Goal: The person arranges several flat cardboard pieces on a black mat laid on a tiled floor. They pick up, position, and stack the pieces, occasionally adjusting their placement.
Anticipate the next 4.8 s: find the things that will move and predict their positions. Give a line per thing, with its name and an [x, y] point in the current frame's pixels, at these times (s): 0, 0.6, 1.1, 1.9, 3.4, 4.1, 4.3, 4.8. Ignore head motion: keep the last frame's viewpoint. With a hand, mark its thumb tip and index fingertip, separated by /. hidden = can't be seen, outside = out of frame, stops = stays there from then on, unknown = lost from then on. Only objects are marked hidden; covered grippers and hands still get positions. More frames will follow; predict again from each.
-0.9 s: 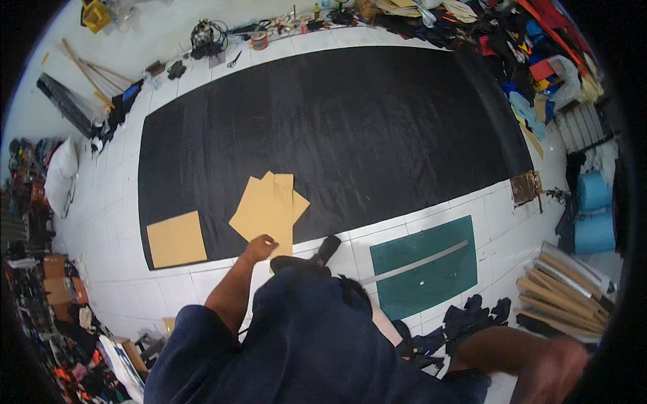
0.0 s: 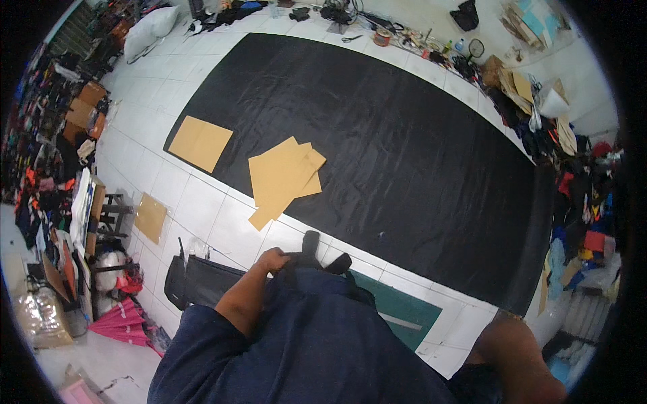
right hand: outside outside outside [555, 308]/[575, 286] [396, 351]/[380, 317] [395, 346]/[390, 318] [394, 347]/[387, 316] [396, 349]/[384, 313]

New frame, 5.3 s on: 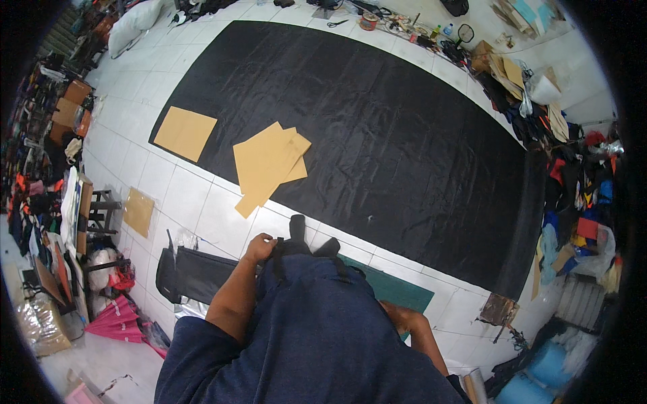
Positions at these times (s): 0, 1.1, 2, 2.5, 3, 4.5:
left hand: [277, 241]/[270, 240] [252, 228]/[249, 229] [308, 152]/[302, 154] [323, 136]/[318, 140] [395, 60]/[388, 62] [445, 33]/[440, 34]
right hand: [387, 328]/[370, 297] [352, 324]/[335, 278] [449, 189]/[457, 177] [450, 138]/[451, 142] [458, 200]/[450, 200] [506, 103]/[505, 107]

